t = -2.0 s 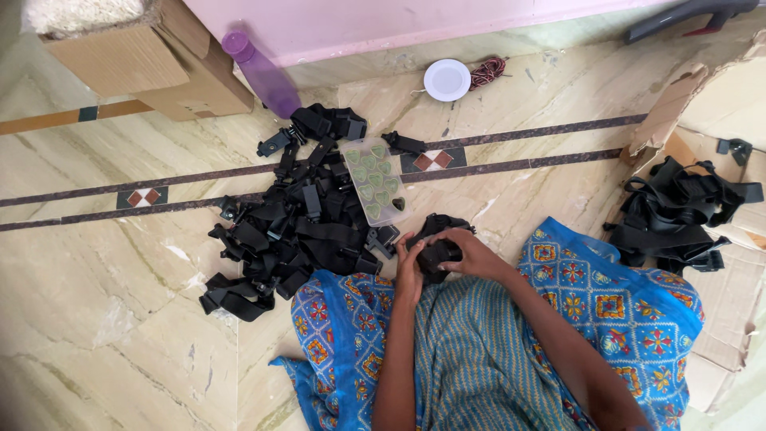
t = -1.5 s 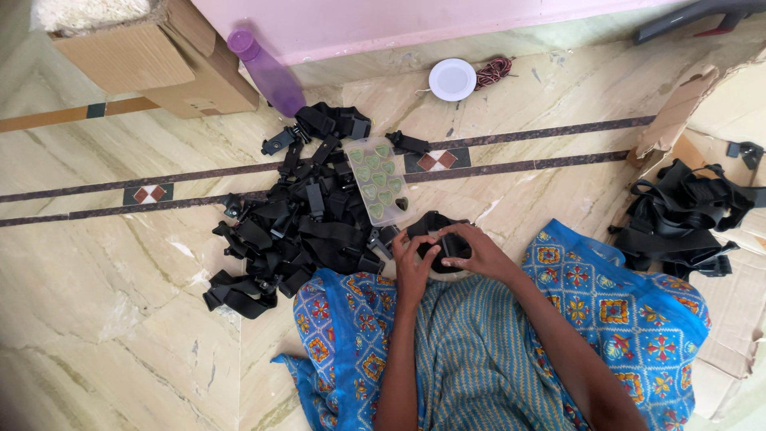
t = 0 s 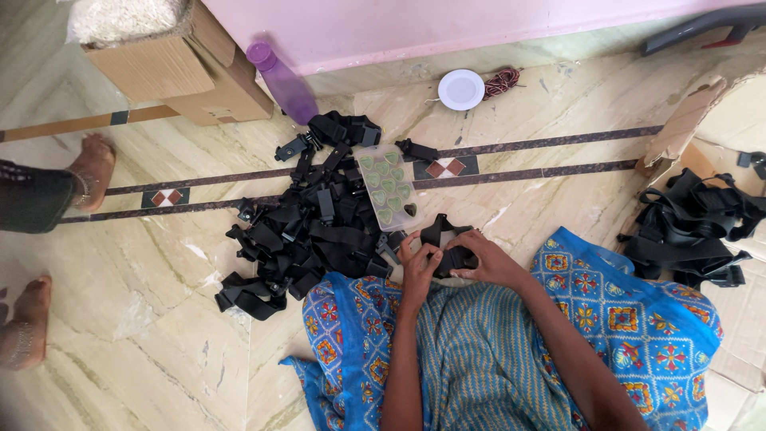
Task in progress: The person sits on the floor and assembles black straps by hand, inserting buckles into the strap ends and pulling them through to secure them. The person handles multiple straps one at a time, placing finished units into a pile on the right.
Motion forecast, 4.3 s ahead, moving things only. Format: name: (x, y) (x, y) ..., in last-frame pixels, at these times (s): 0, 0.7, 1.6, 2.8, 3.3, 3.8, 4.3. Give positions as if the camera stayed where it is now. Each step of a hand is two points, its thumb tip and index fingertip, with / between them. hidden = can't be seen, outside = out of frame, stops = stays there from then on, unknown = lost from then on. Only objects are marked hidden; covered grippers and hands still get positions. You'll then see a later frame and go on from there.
black elastic strap with buckles: (448, 251) (459, 271) (452, 276) (460, 264) (460, 265) (507, 248) (547, 257)
left hand: (440, 252)/(439, 255) (444, 254)/(449, 252) (429, 255)/(437, 259) (437, 259)/(441, 259) (442, 269)/(427, 264) (460, 271)/(474, 260) (481, 298)/(503, 286)
right hand: (452, 276)/(450, 249) (460, 257)/(451, 248) (462, 255)/(452, 258) (483, 232)/(485, 220) (473, 242)/(480, 228) (537, 188)/(527, 185) (585, 156)/(598, 154)

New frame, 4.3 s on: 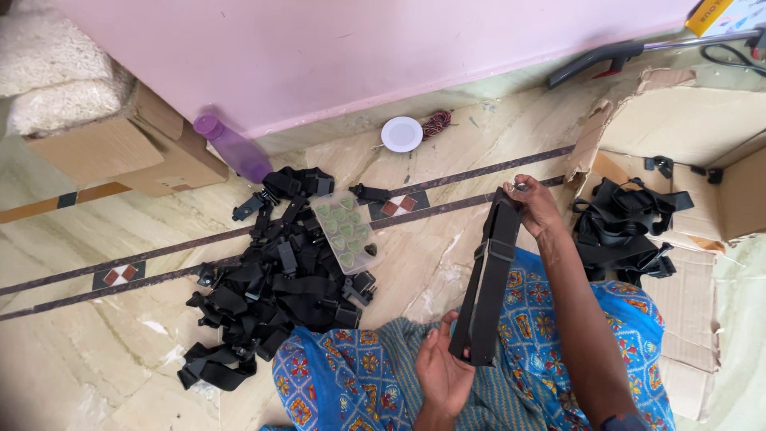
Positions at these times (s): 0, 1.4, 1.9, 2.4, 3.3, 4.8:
black elastic strap with buckles: (490, 278) (469, 290) (457, 278) (460, 287) (488, 294) (530, 226)
left hand: (435, 326)/(453, 312) (425, 321)/(430, 337) (454, 308)/(439, 282) (464, 320)/(448, 308) (486, 382)/(474, 387) (391, 311)/(380, 297)
right hand: (507, 183)/(517, 181) (485, 221)/(476, 232) (464, 245)/(448, 257) (467, 246)/(458, 256) (507, 219)/(503, 218) (605, 208)/(631, 197)

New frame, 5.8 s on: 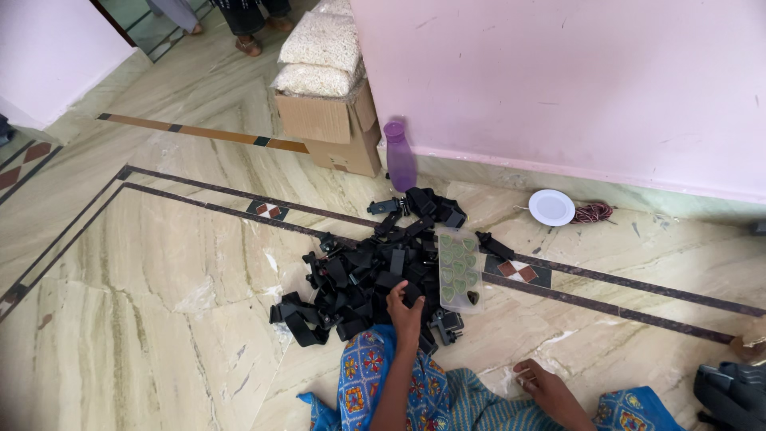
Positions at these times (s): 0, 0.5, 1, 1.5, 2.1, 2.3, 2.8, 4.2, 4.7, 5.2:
black elastic strap with buckles: (410, 293) (393, 291) (498, 365) (521, 375) (521, 372) (521, 381) (523, 378) (527, 375) (513, 389) (514, 394)
black plastic clip mount: hidden hidden (516, 333) (579, 354) (551, 362) (554, 361) (557, 356) (552, 349) (537, 354) (500, 329)
left hand: (423, 297)/(405, 282) (404, 292)/(390, 282) (508, 391)/(515, 359) (529, 394)/(522, 377) (527, 375)/(515, 348) (522, 375)/(514, 354) (527, 378)/(522, 357) (526, 373)/(518, 357) (509, 359)/(514, 360) (511, 364)/(514, 368)
right hand: (518, 378)/(515, 368) (519, 381)/(515, 369) (551, 352)/(522, 352) (558, 357)/(559, 339) (534, 365)/(533, 347) (535, 364)/(532, 347) (546, 353)/(539, 339) (576, 355)/(544, 335) (544, 361)/(535, 355) (546, 365)/(540, 355)

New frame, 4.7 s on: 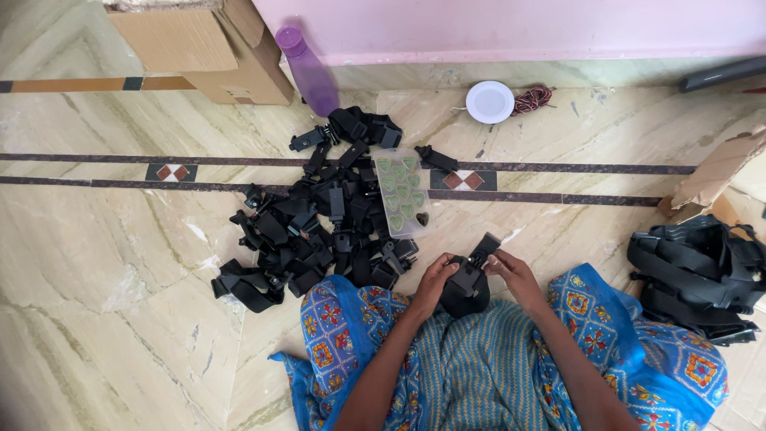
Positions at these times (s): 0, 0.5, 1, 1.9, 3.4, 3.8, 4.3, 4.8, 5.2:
black elastic strap with buckles: (463, 292) (463, 299) (447, 293) (443, 287) (457, 295) stops
black plastic clip mount: (482, 251) (444, 238) (444, 238) (483, 263) (481, 265) (497, 251) (479, 256) (483, 264) (480, 266)
left hand: (456, 265)/(461, 264) (459, 269)/(462, 272) (448, 281)/(444, 273) (443, 272)/(442, 260) (466, 284)/(465, 269) (464, 285)/(463, 268) (465, 285)/(460, 271) stops
right hand: (489, 257)/(481, 253) (491, 261)/(485, 252) (473, 260)/(474, 247) (494, 264)/(485, 253) (475, 275)/(467, 248) (491, 257)/(487, 238) (485, 253)/(472, 253) (492, 258)/(472, 258) (489, 256)/(475, 262)

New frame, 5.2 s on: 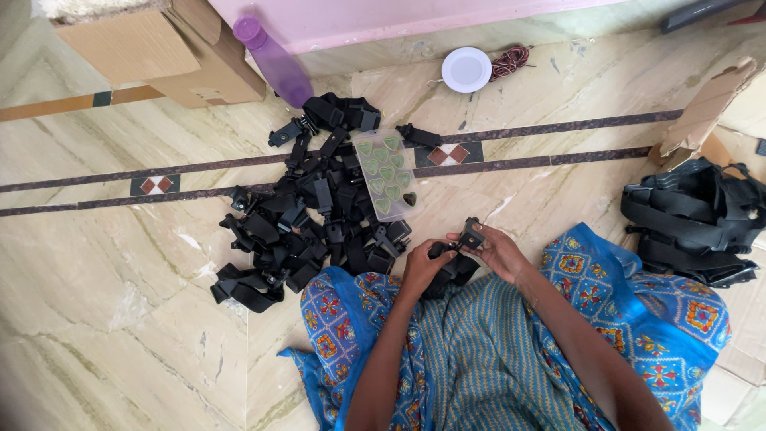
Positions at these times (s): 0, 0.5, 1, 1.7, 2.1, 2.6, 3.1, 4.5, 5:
black elastic strap with buckles: (450, 271) (454, 268) (452, 262) (454, 259) (462, 252) (451, 252) (468, 238) (492, 258) (465, 249)
black plastic clip mount: (470, 236) (469, 234) (459, 234) (467, 227) (491, 217) (507, 222) (507, 214) (539, 193) (505, 206)
left hand: (455, 253)/(449, 245) (449, 253)/(439, 233) (448, 248)/(450, 227) (452, 250)/(439, 217) (451, 255)/(441, 220) (421, 234)/(409, 221) (456, 250)/(453, 249) (479, 311)/(466, 291) (436, 261)/(432, 260)
right hand: (480, 225)/(466, 232) (472, 231)/(464, 226) (466, 233)/(458, 220) (472, 223)/(455, 228) (490, 211)/(464, 221) (505, 208)/(476, 223) (512, 205)/(500, 207) (544, 182)/(537, 182) (507, 196)/(497, 203)

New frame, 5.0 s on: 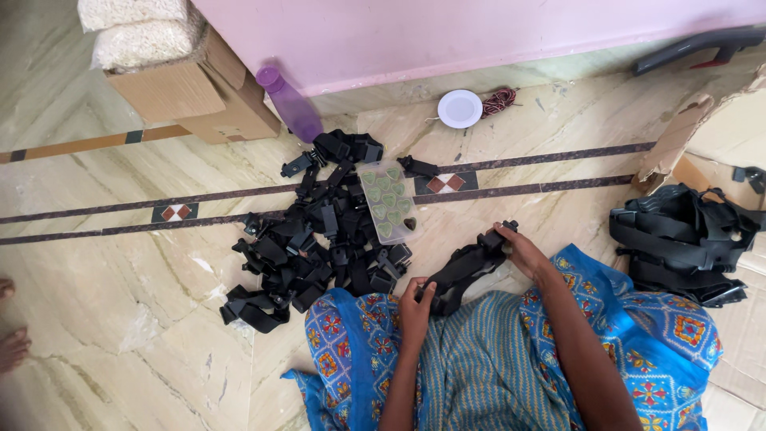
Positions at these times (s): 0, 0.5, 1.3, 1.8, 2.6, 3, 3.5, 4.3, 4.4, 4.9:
black elastic strap with buckles: (462, 274) (465, 274) (444, 302) (444, 304) (474, 282) (500, 265) (512, 264) (446, 274) (449, 272) (451, 277)
black plastic clip mount: (499, 235) (506, 225) (487, 230) (415, 262) (415, 262) (415, 262) (415, 262) hidden hidden hidden
left hand: (435, 284)/(431, 283) (438, 284)/(434, 283) (429, 284)/(433, 289) (452, 297)/(448, 290) (464, 279)/(458, 269) (495, 278)/(486, 263) (510, 287)/(502, 269) (454, 256)/(448, 245) (454, 261)/(447, 245) (462, 291)/(449, 271)
right hand: (499, 224)/(491, 232) (517, 215)/(507, 224) (495, 229)/(496, 226) (450, 269)/(439, 253) (476, 253)/(474, 263) (508, 235)/(505, 243) (523, 227)/(517, 232) (476, 268)/(457, 275) (476, 259)/(451, 269) (477, 243)/(448, 258)

